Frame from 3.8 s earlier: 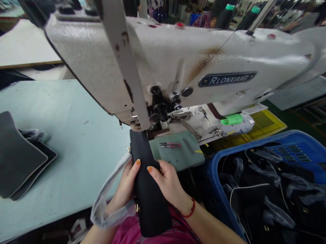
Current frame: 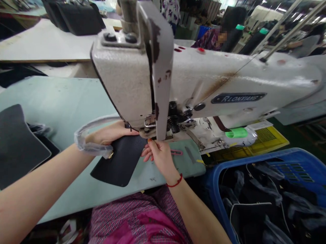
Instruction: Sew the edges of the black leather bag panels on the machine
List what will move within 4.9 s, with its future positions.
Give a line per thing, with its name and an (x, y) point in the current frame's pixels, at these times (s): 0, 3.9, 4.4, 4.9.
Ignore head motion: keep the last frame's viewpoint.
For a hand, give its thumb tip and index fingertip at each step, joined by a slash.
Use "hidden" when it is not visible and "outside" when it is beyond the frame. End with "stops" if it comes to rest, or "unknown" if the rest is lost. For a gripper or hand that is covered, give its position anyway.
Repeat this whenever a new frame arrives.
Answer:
black leather bag panel with plastic-wrapped handle: (122, 155) (136, 155) (136, 155) (138, 150)
left hand: (140, 128)/(144, 121) (139, 139)/(141, 138) (140, 138)/(141, 138) (140, 139)/(144, 139)

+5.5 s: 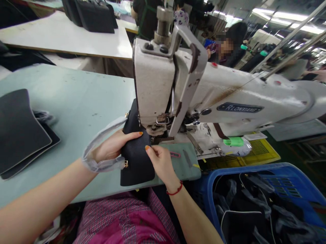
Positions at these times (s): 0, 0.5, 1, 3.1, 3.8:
left hand: (144, 135)/(145, 128) (143, 133)/(145, 126) (143, 133)/(145, 129) (143, 137)/(144, 135) (140, 119)/(139, 120)
right hand: (146, 147)/(153, 159) (147, 144)/(153, 156) (147, 144)/(152, 156) (156, 140)/(156, 147) (150, 141)/(157, 154)

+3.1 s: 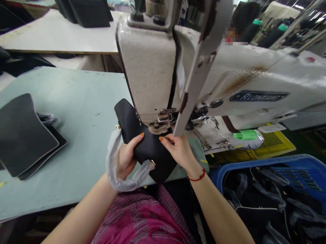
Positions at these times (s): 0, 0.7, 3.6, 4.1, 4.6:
black leather bag panel with plastic-wrapped handle: (145, 144) (141, 139) (132, 137) (129, 133) (125, 137)
left hand: (146, 135)/(148, 133) (142, 117)/(141, 117) (150, 136)/(145, 145) (150, 134)/(145, 142) (149, 134)/(153, 137)
right hand: (161, 138)/(160, 144) (155, 139)/(162, 152) (153, 160)/(150, 167) (154, 162)/(151, 169) (154, 162)/(153, 170)

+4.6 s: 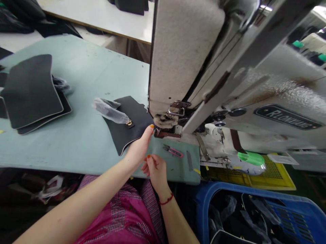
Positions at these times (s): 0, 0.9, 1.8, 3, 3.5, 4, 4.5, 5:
black leather bag panel with plastic-wrapped handle: (127, 122) (124, 132) (114, 146) (115, 138) (114, 129) (120, 124) (104, 121) (105, 121)
left hand: (151, 127)/(154, 131) (121, 150)/(126, 128) (143, 147)/(147, 122) unknown
right hand: (148, 156)/(144, 164) (149, 133)/(150, 149) (155, 131)/(160, 146) (155, 148)/(149, 164) (156, 136)/(151, 151) (155, 128)/(149, 141) (155, 130)/(150, 139) (151, 146)/(146, 153)

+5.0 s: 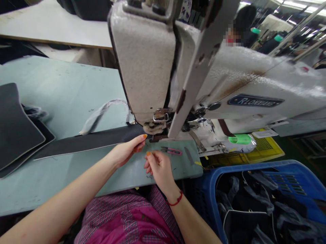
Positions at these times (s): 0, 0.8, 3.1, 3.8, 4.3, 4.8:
black leather bag panel with plastic-wrapped handle: (94, 141) (94, 154) (146, 180) (144, 181) (139, 186) (95, 204)
left hand: (147, 135)/(139, 148) (146, 131)/(142, 144) (133, 123)/(134, 119) (141, 136)/(148, 137) (141, 136)/(147, 142) (108, 152)/(112, 148)
right hand: (148, 152)/(145, 160) (144, 168)/(141, 175) (148, 147)/(159, 157) unknown

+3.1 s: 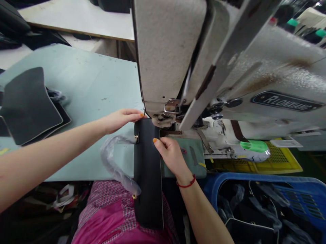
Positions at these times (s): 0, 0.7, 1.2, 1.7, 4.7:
black leather bag panel with plastic-wrapped handle: (149, 173) (148, 172) (143, 175) (102, 185) outside
black leather bag panel with plastic-wrapped handle: (30, 106) (30, 106) (30, 106) (30, 106) (145, 221)
left hand: (141, 115)/(143, 112) (148, 129)/(154, 132) (148, 129)/(153, 136) (115, 140)/(120, 137) outside/(112, 224)

